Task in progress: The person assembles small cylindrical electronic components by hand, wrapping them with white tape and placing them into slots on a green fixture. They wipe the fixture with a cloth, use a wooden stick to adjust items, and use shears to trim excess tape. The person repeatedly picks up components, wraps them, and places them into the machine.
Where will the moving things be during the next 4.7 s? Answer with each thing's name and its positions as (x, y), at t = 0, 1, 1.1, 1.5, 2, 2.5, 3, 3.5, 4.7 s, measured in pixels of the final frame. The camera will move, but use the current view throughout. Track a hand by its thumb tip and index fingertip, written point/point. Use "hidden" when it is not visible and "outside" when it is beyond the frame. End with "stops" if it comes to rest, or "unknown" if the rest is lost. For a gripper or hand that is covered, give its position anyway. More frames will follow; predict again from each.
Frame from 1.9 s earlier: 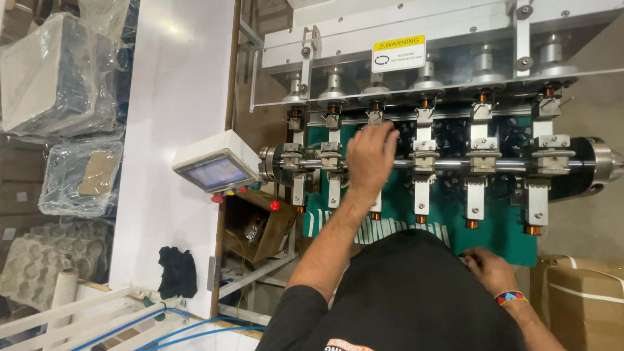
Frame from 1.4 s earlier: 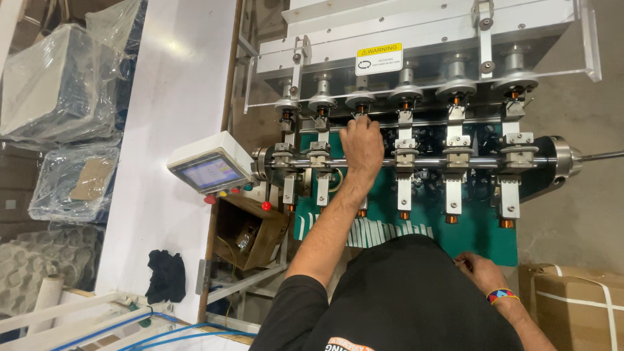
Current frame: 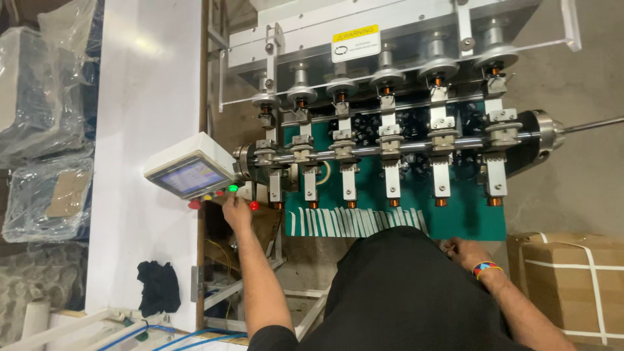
left hand: (239, 189)/(234, 183) (346, 259)/(343, 265) (346, 257)/(346, 259) (337, 249)/(336, 249) (378, 232)/(380, 230) (489, 180)/(506, 172) (462, 213)/(450, 217) (485, 214)/(476, 219) (417, 117)/(411, 114)
right hand: (442, 248)/(443, 240) (443, 165)/(455, 147) (443, 164)/(455, 145) (443, 160)/(469, 136) (436, 212)/(439, 204) (462, 250)/(465, 241) (486, 239)/(485, 229) (488, 192)/(470, 196) (490, 197)/(480, 211)

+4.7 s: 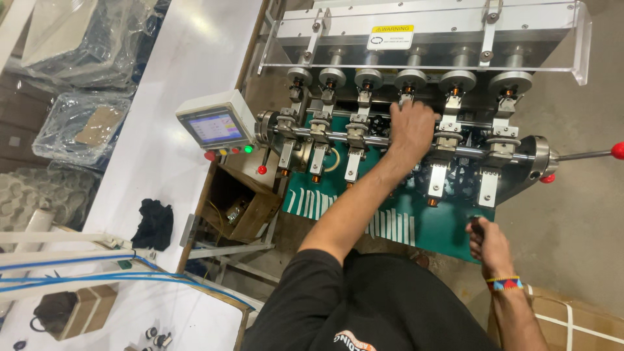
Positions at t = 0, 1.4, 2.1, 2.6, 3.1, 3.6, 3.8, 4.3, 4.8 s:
copper coil on black bobbin: (475, 226) (344, 244) (380, 219) (361, 237) (371, 215) (359, 211) (362, 223) (367, 230) (397, 238)
white tape strip: (411, 230) (411, 230) (411, 230) (411, 230) (381, 242) (367, 231) (367, 233) (371, 233) (397, 239)
left hand: (429, 124)/(425, 121) (345, 246)/(358, 236) (375, 225)/(378, 214) (361, 244)/(361, 231) (371, 236)/(377, 210) (359, 227)/(365, 212) (357, 227)/(366, 222) (364, 231)/(376, 226) (394, 250)/(405, 214)
right hand: (480, 220)/(467, 231) (365, 236)/(366, 238) (376, 246)/(376, 251) (411, 221)/(411, 215) (378, 230)/(380, 223) (371, 245)/(367, 248) (374, 241)/(376, 239) (381, 233)/(386, 226) (407, 241)/(407, 237)

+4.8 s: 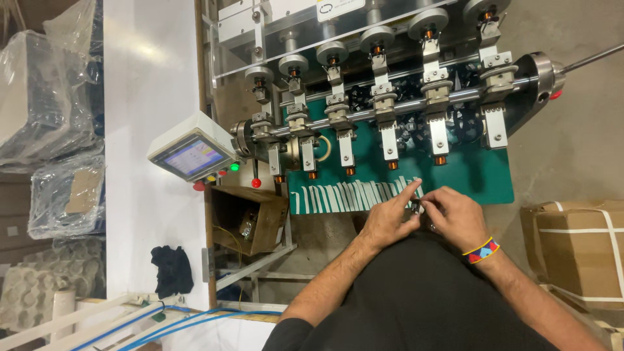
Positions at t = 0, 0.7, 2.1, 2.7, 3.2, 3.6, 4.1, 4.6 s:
copper coil on black bobbin: (416, 206) (461, 185) (456, 182) stops
copper coil on black bobbin: (440, 161) (440, 161) (399, 208) (394, 190) (411, 194) (375, 209) (362, 194) (376, 189)
white tape strip: (416, 206) (462, 184) (457, 182) stops
white tape strip: (418, 185) (418, 185) (418, 185) (418, 185) (418, 185) (418, 185) (372, 215) (391, 198)
left hand: (416, 218)/(416, 179) (421, 152)/(444, 132) (393, 217)/(397, 201) (392, 198)/(395, 182) (408, 203)/(403, 187) (379, 216)/(373, 202) (371, 205)/(367, 186) (384, 202)/(385, 183)
right hand: (427, 205)/(425, 200) (459, 186)/(458, 177) (413, 198)/(413, 220) (414, 205)/(408, 213) (408, 220)/(407, 228) (413, 185)/(414, 172) (381, 207)/(380, 200) (398, 212)/(398, 213)

